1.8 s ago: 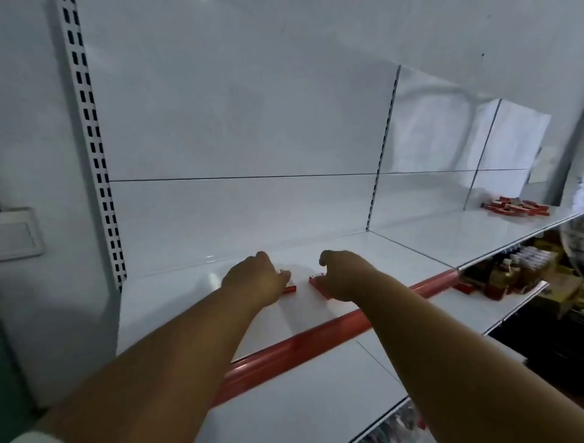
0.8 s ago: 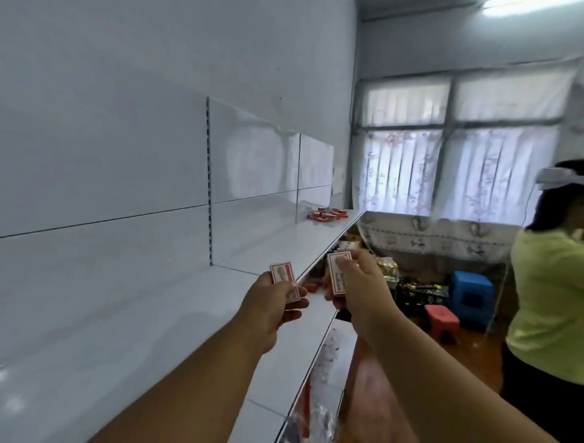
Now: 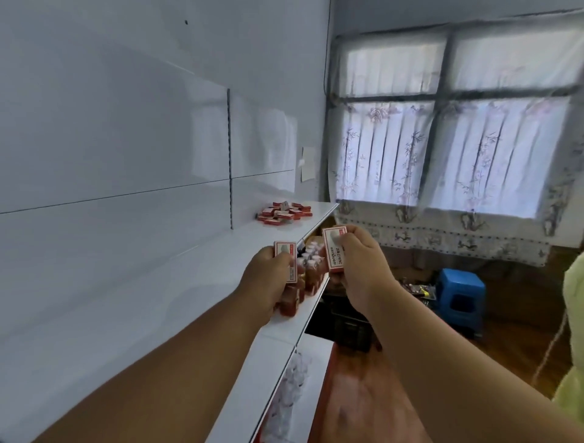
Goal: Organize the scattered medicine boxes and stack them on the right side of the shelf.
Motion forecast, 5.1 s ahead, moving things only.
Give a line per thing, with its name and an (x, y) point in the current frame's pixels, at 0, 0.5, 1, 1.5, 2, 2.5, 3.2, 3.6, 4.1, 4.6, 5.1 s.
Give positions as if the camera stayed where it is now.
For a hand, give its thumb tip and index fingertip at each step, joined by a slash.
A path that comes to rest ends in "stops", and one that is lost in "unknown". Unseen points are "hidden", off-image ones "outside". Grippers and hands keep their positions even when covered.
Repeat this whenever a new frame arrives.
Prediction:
red and cream box: (286, 261) (338, 224) (336, 202) (318, 190) (302, 196) (293, 202) stops
red and cream box: (335, 248) (366, 217) (353, 200) (326, 189) (298, 196) (291, 204) hidden hidden (291, 203) stops
red and cream box: hidden hidden hidden hidden hidden hidden (296, 200) (300, 190) (307, 193) (304, 201) (304, 201)
red and cream box: hidden hidden hidden hidden (299, 211) (299, 211) (302, 209) (300, 191) (308, 189) (304, 201) (305, 200)
left hand: (285, 250)/(291, 250) (342, 214)/(343, 217) (338, 196)/(341, 197) (320, 185)/(320, 184) (304, 194)/(302, 193) (294, 194)/(285, 195) (300, 202)/(294, 198) (303, 191)/(299, 187) (308, 193)/(304, 187) (305, 198)/(301, 199) (305, 195)/(301, 194)
right hand: (336, 237)/(328, 234) (366, 211)/(364, 207) (353, 196)/(353, 195) (327, 187)/(326, 184) (301, 192)/(299, 189) (295, 197)/(294, 202) (304, 203)/(306, 199) (306, 190)/(304, 188) (311, 187)/(315, 188) (306, 196)/(306, 196) (303, 192)/(303, 193)

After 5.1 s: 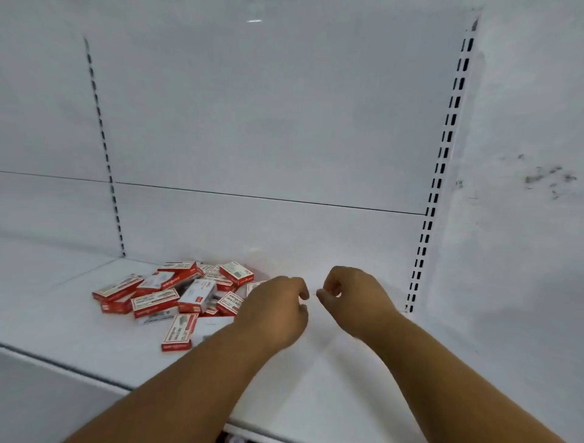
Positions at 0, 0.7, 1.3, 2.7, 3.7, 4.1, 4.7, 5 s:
red and cream box: (155, 302) (158, 300) (177, 264) (373, 318) stops
red and cream box: (181, 278) (179, 279) (188, 260) (399, 318) stops
red and cream box: (119, 288) (119, 288) (119, 288) (119, 288) (109, 271) (105, 264) (84, 245) (161, 276)
red and cream box: hidden (176, 266) (176, 266) (176, 266) (176, 266) (172, 265) (144, 238) (233, 281)
left hand: (305, 296)/(311, 288) (147, 306)/(147, 290) (165, 266)/(171, 257) (372, 314)/(365, 298) (119, 275)/(121, 261) (111, 268)/(115, 262) (99, 245)/(99, 240) (181, 280)/(182, 269)
right hand: (318, 286)/(326, 290) (177, 278)/(182, 266) (191, 260)/(183, 262) (398, 313)/(412, 324) (142, 270)/(144, 264) (168, 270)/(178, 255) (134, 246)/(147, 229) (232, 286)/(232, 261)

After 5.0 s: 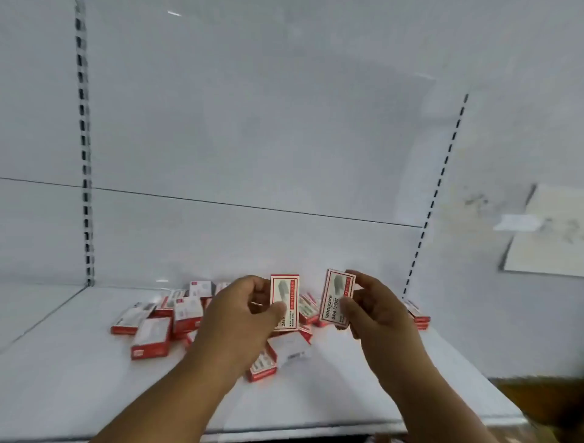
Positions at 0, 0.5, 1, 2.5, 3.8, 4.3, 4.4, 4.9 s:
red and cream box: (285, 301) (426, 338) (421, 340) stops
red and cream box: (337, 297) (450, 332) (437, 341) hidden hidden hidden hidden (443, 342)
white box with red ends: (151, 337) (151, 337) (151, 337) (139, 294) (55, 285) (82, 297) (84, 297) hidden
white box with red ends: (187, 313) (187, 313) (187, 313) (198, 277) (105, 281) (119, 298) (120, 299) hidden
red and cream box: hidden hidden hidden hidden (190, 286) (190, 286) (190, 286) (155, 298)
left hand: (282, 303)/(281, 291) (439, 333)/(428, 322) (421, 317)/(412, 319) (111, 297)/(137, 295) (50, 279)/(48, 280) (83, 291)/(74, 283) (86, 286)/(79, 277) (125, 322)/(149, 278)
right hand: (343, 301)/(338, 278) (461, 325)/(457, 319) (442, 317)/(440, 318) (207, 278)/(198, 287) (90, 269)/(108, 262) (122, 279)/(129, 279) (120, 273)/(131, 279) (162, 297)/(163, 283)

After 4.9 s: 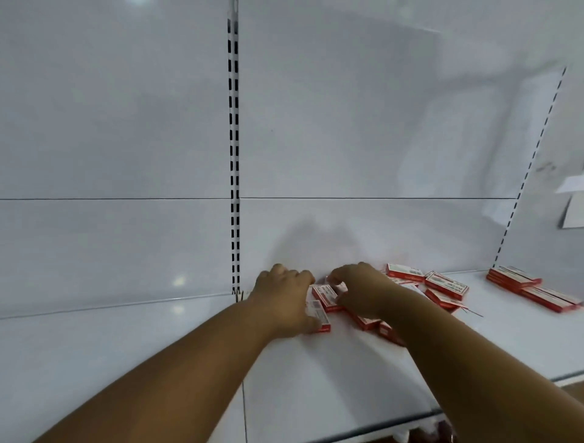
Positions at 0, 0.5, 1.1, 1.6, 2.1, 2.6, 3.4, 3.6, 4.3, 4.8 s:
red and cream box: (445, 286) (445, 286) (445, 286) (445, 286) (445, 286) (445, 286) (442, 280) (441, 279) (505, 257) (479, 250)
red and cream box: (317, 316) (316, 285) (398, 250) (551, 265) (555, 284) (549, 297) stops
red and cream box: (328, 296) (333, 273) (472, 248) outside (573, 279) (563, 293) stops
red and cream box: (405, 272) (405, 272) (405, 272) (405, 272) (405, 272) (405, 272) (405, 272) (405, 272) (420, 263) (470, 258)
left hand: (322, 321)/(314, 278) (333, 300)/(317, 260) (409, 247)/(411, 255) (561, 269)/(559, 259) (565, 285)/(553, 273) (553, 287)/(543, 280) (444, 298)/(448, 293) (448, 291)/(449, 288) (434, 264)/(420, 260) (466, 232)/(468, 245)
right hand: (338, 294)/(324, 281) (329, 291)/(324, 260) (471, 237)/(468, 248) outside (581, 276)/(581, 280) (577, 275)/(567, 282) (445, 280)/(440, 273) (454, 282)/(445, 265) (515, 262)/(504, 254) (495, 255)/(483, 245)

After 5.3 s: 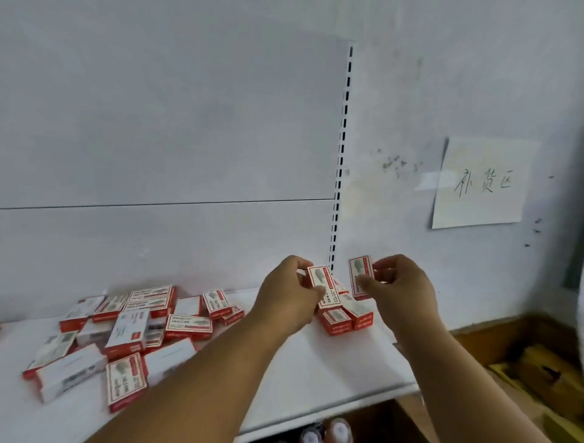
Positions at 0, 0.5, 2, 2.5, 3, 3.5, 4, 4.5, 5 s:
red and cream box: (362, 277) (352, 304) stops
red and cream box: (216, 303) (216, 303) (257, 242) (326, 242) (329, 278) stops
red and cream box: (323, 287) (333, 308) hidden (331, 307) stops
red and cream box: (189, 326) (189, 326) (224, 247) (292, 260) (313, 282) stops
white box with red ends: (70, 372) (70, 372) (70, 372) (70, 372) (70, 372) (70, 372) (83, 367) (19, 346) outside
white box with red ends: (128, 332) (128, 332) (128, 332) (128, 332) (128, 332) (128, 332) (125, 324) (75, 302) outside
left hand: (320, 287)/(315, 267) (331, 297)/(323, 291) (218, 259)/(215, 245) (288, 268)/(286, 260) (316, 282)/(307, 276) (241, 285)/(245, 274) (75, 380)/(86, 342) outside outside
right hand: (361, 273)/(373, 266) (348, 291)/(365, 295) (260, 250)/(260, 234) (328, 243)/(329, 223) (327, 269)/(327, 264) (265, 262)/(256, 252) (84, 343)/(126, 315) (60, 287)/(46, 297) outside

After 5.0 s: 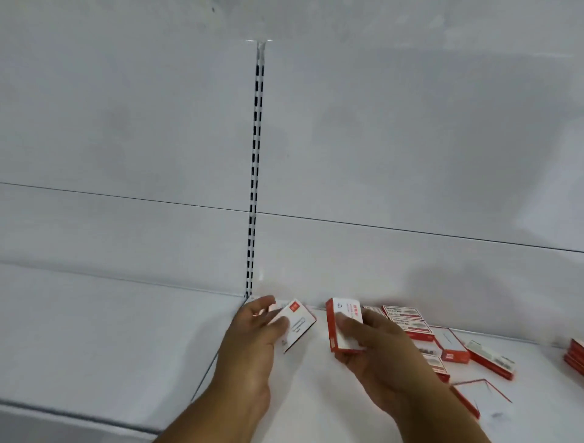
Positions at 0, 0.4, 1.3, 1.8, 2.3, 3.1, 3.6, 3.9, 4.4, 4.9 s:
white box with red ends: (294, 324) (238, 322) (243, 330) stops
white box with red ends: (346, 324) (272, 329) (270, 337) stops
red and cream box: (347, 346) (347, 346) (347, 346) (373, 283) (373, 295) (425, 301) outside outside outside outside
red and cream box: hidden (408, 327) (408, 327) (408, 327) (421, 309) (476, 282) outside outside outside outside
left hand: (284, 323)/(278, 298) (226, 326)/(234, 299) (313, 322)/(317, 312) (368, 286)/(373, 282) (382, 306)/(379, 297) (427, 310)/(421, 284) outside outside (565, 329)/(558, 331) (382, 310)/(368, 307)
right hand: (334, 323)/(326, 312) (269, 328)/(276, 319) (337, 343)/(346, 336) (410, 302)/(409, 304) (407, 320)/(428, 303) (465, 292)/(483, 265) outside outside outside/(576, 301) (411, 315)/(407, 303)

